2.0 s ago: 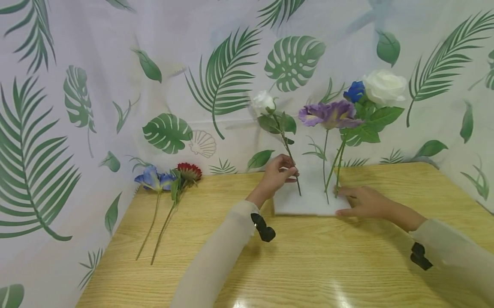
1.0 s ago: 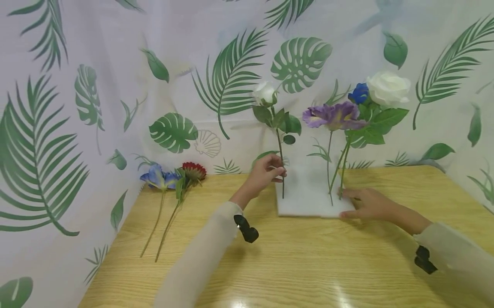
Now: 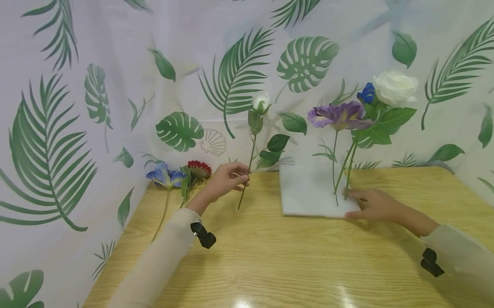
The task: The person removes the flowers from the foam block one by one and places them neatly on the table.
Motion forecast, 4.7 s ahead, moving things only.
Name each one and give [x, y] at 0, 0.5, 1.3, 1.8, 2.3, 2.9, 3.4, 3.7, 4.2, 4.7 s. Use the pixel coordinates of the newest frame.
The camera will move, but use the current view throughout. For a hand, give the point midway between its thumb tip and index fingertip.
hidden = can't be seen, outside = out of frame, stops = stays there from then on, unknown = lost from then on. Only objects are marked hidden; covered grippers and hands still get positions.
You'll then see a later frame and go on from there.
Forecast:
small white rosebud with dark leaves: [255, 143] [234, 152] [212, 171] [207, 181] [207, 191] [207, 197] stops
left hand: [257, 174] [238, 181] [214, 194] [211, 203] [211, 209] [211, 215] [208, 215] stops

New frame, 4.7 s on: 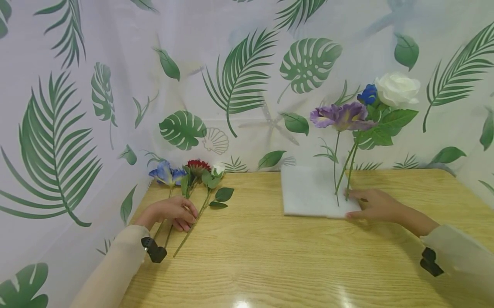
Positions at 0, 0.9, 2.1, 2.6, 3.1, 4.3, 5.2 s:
left hand: [208, 214] [207, 213] [247, 188] [289, 175] [318, 174] [339, 183] [336, 183]

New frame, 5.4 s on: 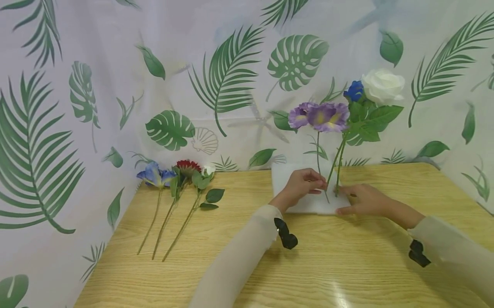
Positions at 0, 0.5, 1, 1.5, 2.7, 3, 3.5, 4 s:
purple flower with thin stem: [318, 136] [312, 132] [305, 130] [296, 134] [240, 145] [226, 149] [219, 160] [217, 172]
left hand: [325, 180] [318, 176] [308, 176] [295, 178] [239, 188] [226, 191] [217, 197] [215, 205]

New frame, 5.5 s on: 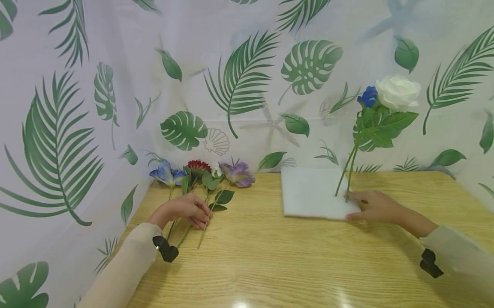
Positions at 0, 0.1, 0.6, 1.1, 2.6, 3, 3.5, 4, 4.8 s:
purple flower with thin stem: [222, 187] [222, 187] [224, 187] [224, 187] [233, 183] stops
left hand: [220, 213] [220, 213] [221, 213] [221, 212] [245, 186] [274, 175] [306, 172] [329, 173] [345, 168]

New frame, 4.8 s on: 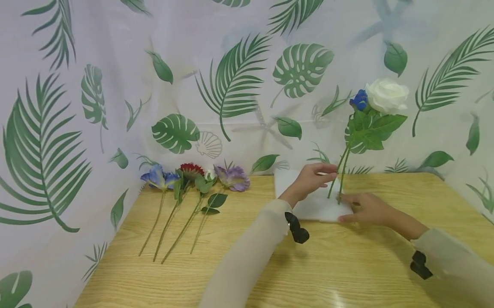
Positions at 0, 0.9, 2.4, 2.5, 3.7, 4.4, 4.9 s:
large white rose with green leaves: [360, 131] [343, 134] [338, 134] [337, 134] [315, 110] [312, 102] [298, 99]
left hand: [337, 170] [335, 172] [333, 171] [332, 171] [333, 155] [315, 150] [298, 147]

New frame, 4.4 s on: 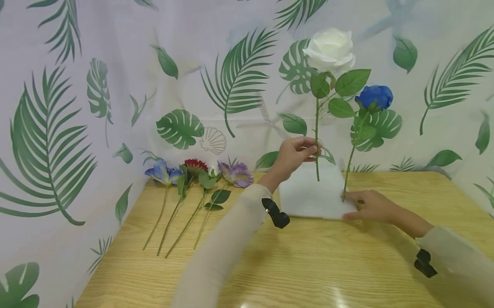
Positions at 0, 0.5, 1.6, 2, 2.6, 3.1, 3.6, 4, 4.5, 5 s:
large white rose with green leaves: [318, 99] [304, 95] [257, 119] [246, 139] [238, 170] [236, 185] [234, 192] [232, 194] [227, 194] [228, 194]
left hand: [320, 148] [303, 144] [254, 164] [243, 177] [238, 197] [237, 207] [236, 213] [233, 212] [229, 215] [229, 213]

